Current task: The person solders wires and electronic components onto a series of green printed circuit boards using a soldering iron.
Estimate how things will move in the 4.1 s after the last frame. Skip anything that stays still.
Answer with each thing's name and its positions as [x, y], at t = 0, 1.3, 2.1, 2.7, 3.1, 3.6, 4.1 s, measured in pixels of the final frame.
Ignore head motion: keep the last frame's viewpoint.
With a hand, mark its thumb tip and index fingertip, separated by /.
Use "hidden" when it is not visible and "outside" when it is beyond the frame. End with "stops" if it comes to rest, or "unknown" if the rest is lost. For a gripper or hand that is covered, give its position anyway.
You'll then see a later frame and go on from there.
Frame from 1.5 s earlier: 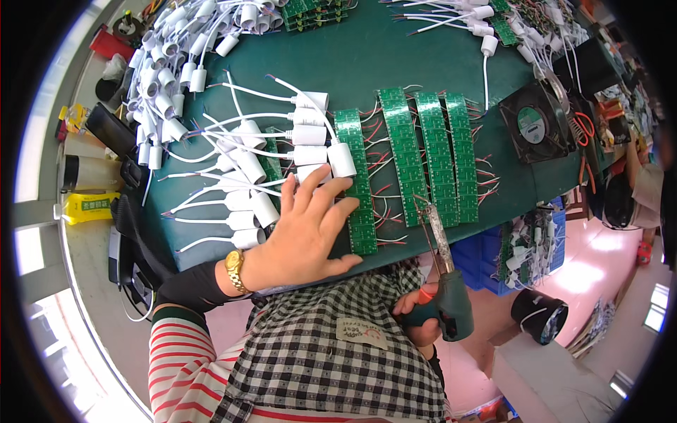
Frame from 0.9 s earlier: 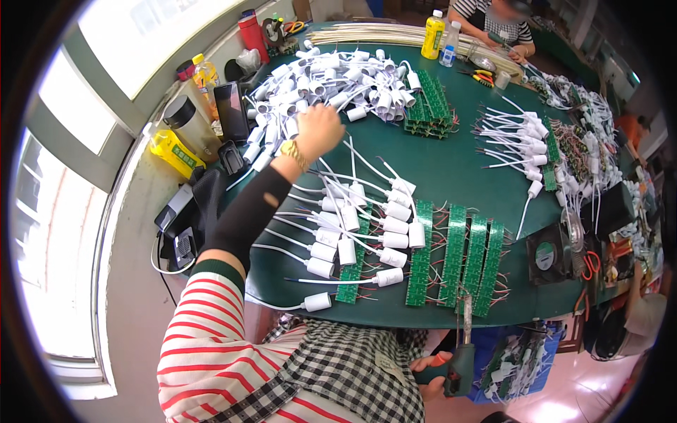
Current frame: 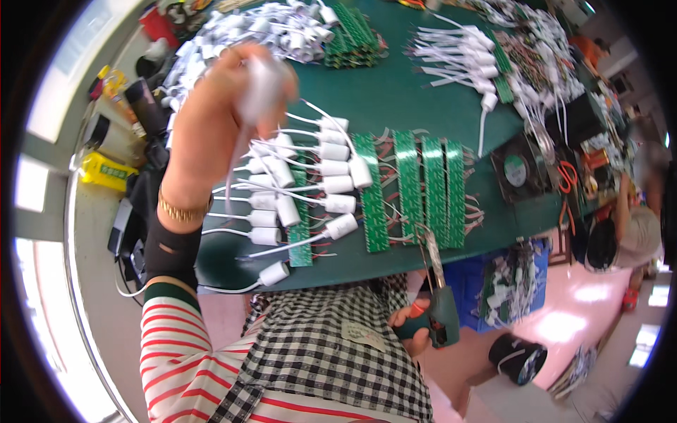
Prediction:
green soldering gun: [442, 304] [441, 311] [442, 307] [439, 309] [427, 311] [421, 313] [418, 312]
white lamp socket with wire: [262, 90] hidden [340, 139] [343, 220] [344, 230] hidden hidden
white lamp socket with wire: [341, 225] [345, 228] [365, 200] stops
left hand: [237, 79]/[267, 68] [319, 234]/[341, 213] [347, 151]/[346, 123] [347, 236]/[357, 232] [351, 235]/[351, 233] [354, 234]/[356, 232] [356, 231]/[354, 230]
right hand: [425, 337]/[420, 298] [425, 342]/[419, 305] [425, 336]/[422, 301] [418, 341]/[413, 304] [413, 341]/[405, 304] [401, 338]/[392, 309] [396, 340]/[395, 316]

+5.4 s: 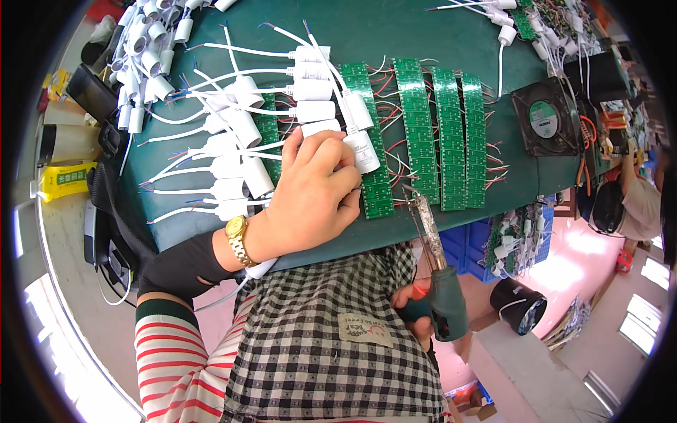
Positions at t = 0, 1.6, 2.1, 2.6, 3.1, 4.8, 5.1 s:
green soldering gun: [445, 290] [442, 292] [441, 295] [443, 282] [439, 282] [419, 295] [420, 296]
left hand: [348, 190]/[350, 185] [347, 194]/[351, 194] [348, 192]/[351, 193] [321, 199]/[335, 186] [166, 86]/[176, 62] [337, 206]/[342, 199] [339, 206]/[343, 199]
right hand: [423, 329]/[419, 280] [417, 330]/[415, 281] [413, 330]/[412, 283] [415, 321]/[415, 273] [411, 318]/[417, 274] [396, 330]/[396, 300] [398, 330]/[396, 300]

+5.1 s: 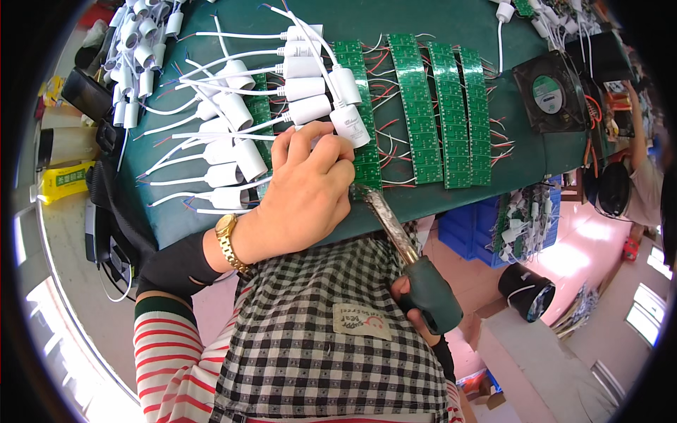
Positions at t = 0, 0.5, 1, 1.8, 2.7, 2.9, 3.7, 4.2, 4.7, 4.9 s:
green soldering gun: [425, 281] [449, 283] [447, 281] [428, 283] [461, 279] [468, 275] [480, 256] [478, 263] [478, 260] [482, 253]
green circuit board strip with white sockets: [361, 118] [361, 118] [361, 118] [361, 118] [361, 118] [361, 118] [361, 118] [358, 123] [285, 147] [127, 269]
white lamp socket with wire: [314, 168] [314, 168] [314, 168] [314, 168] [314, 168] [314, 168] [314, 168] [314, 168] [247, 211] hidden
white lamp socket with wire: hidden hidden hidden [327, 191] [325, 189] [325, 190] [320, 188] [317, 188] [264, 231] hidden
left hand: [337, 187]/[340, 179] [335, 186]/[338, 178] [336, 186]/[337, 180] [332, 189]/[334, 189] [330, 190]/[333, 185] [330, 190]/[334, 187] [332, 193]/[345, 170] [365, 116]/[375, 103] [267, 203]/[284, 127] [116, 323]/[71, 217]
right hand: [403, 317]/[401, 286] [426, 324]/[420, 272] [424, 322]/[417, 271] [404, 322]/[402, 284] [435, 317]/[423, 268] [446, 317]/[433, 264] [465, 295]/[448, 249] [462, 304]/[444, 252] [464, 296]/[448, 248] [467, 287]/[450, 242]

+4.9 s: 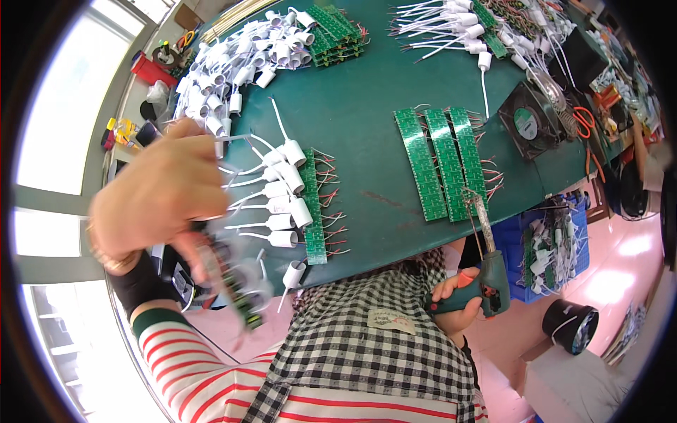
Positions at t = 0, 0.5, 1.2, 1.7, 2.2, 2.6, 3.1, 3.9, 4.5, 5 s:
green soldering gun: [493, 271] [492, 279] [551, 329] [516, 407] [473, 410] [488, 385] [528, 363] [527, 271] [522, 232] [514, 213]
green circuit board strip with white sockets: [220, 259] [319, 209] [256, 235] [536, 150] [627, 260] [574, 232] [575, 249] hidden hidden hidden
green circuit board strip with white sockets: [313, 206] [315, 217] [267, 233] [534, 167] [624, 258] [570, 233] [571, 252] hidden hidden hidden
green circuit board strip: [421, 164] [421, 164] [421, 164] [421, 164] [421, 164] [421, 164] [409, 176] [391, 194] [386, 194] [386, 194]
green circuit board strip: [447, 164] [447, 164] [447, 164] [447, 164] [447, 164] [447, 164] [436, 172] [418, 184] stops
green circuit board strip: [469, 159] [469, 159] [469, 159] [469, 159] [469, 159] [469, 159] [457, 164] [439, 171] stops
white lamp socket with wire: hidden hidden hidden hidden hidden hidden hidden [294, 12] [308, 14] [312, 65]
left hand: [209, 282]/[199, 209] [292, 217]/[319, 190] [258, 252]/[270, 226] [544, 232]/[571, 182] [634, 256]/[630, 258] [575, 235]/[571, 237] [602, 266]/[605, 256] [425, 210]/[453, 170] [310, 25]/[314, 13] [328, 171]/[325, 164]
right hand: [483, 301]/[466, 268] [481, 309]/[465, 274] [533, 349]/[536, 313] [505, 410]/[521, 392] [465, 409]/[477, 393] [479, 386]/[486, 369] [521, 359]/[525, 342] [500, 277]/[509, 255] [496, 244]/[491, 235] [493, 238]/[489, 213]

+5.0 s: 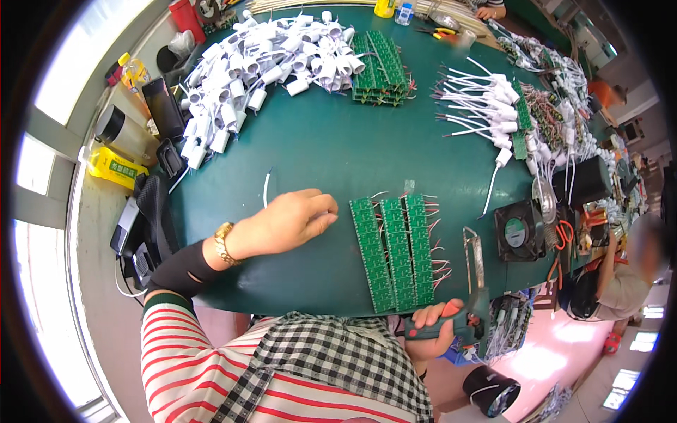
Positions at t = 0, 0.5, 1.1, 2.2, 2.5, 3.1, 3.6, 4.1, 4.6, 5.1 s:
green soldering gun: [476, 307] [461, 277] [443, 254] [423, 270] [436, 266] [438, 262] [430, 266] [419, 265] [418, 269] [456, 267]
white lamp socket with wire: [356, 108] [335, 202] [333, 202] [335, 204] [336, 204] [335, 209] [337, 209] stops
left hand: [333, 222]/[331, 213] [342, 211]/[344, 207] [340, 211]/[341, 207] unknown
right hand: [452, 321]/[455, 299] [434, 301]/[434, 276] [416, 280]/[419, 259] [397, 298]/[396, 285] [412, 291]/[413, 273] [417, 287]/[413, 269] [407, 292]/[404, 276] [400, 293]/[396, 283] [399, 296]/[396, 290] [439, 295]/[427, 272]

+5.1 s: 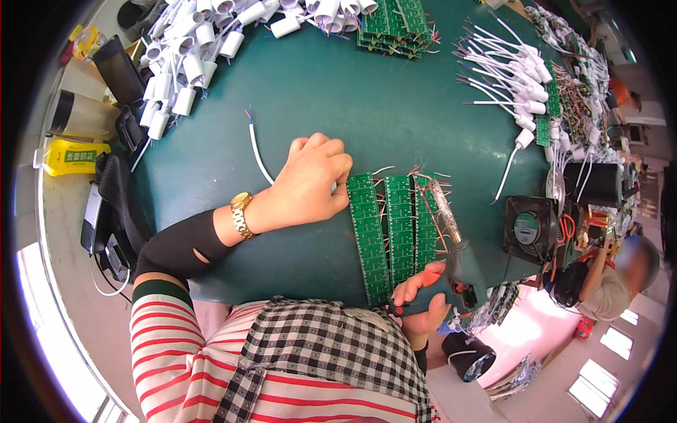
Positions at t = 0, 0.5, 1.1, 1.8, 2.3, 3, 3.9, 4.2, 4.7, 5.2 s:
green soldering gun: [463, 266] [491, 290] [464, 279] [463, 296] [462, 305] [464, 306] [471, 308] [455, 301] [414, 274] [406, 276]
white lamp socket with wire: [332, 187] [333, 177] [330, 158] [330, 158] [330, 158] [330, 158] [330, 158] hidden hidden hidden
white lamp socket with wire: hidden hidden hidden hidden hidden [342, 145] [337, 174] [336, 178] stops
left hand: [333, 183]/[333, 182] [337, 183]/[334, 181] [365, 107]/[366, 88] [291, 64]/[314, 42] [192, 85]/[234, 73] [345, 172]/[371, 114] [334, 190]/[342, 187] [342, 181]/[340, 181] [341, 182]/[336, 182] [339, 185]/[337, 182]
right hand: [442, 299]/[430, 264] [459, 299]/[466, 270] [434, 299]/[436, 273] [439, 304]/[443, 283] [439, 313]/[445, 288] [439, 319]/[445, 293] [441, 325]/[449, 296] [415, 325]/[424, 287] [373, 306]/[383, 270] [372, 315]/[376, 289]

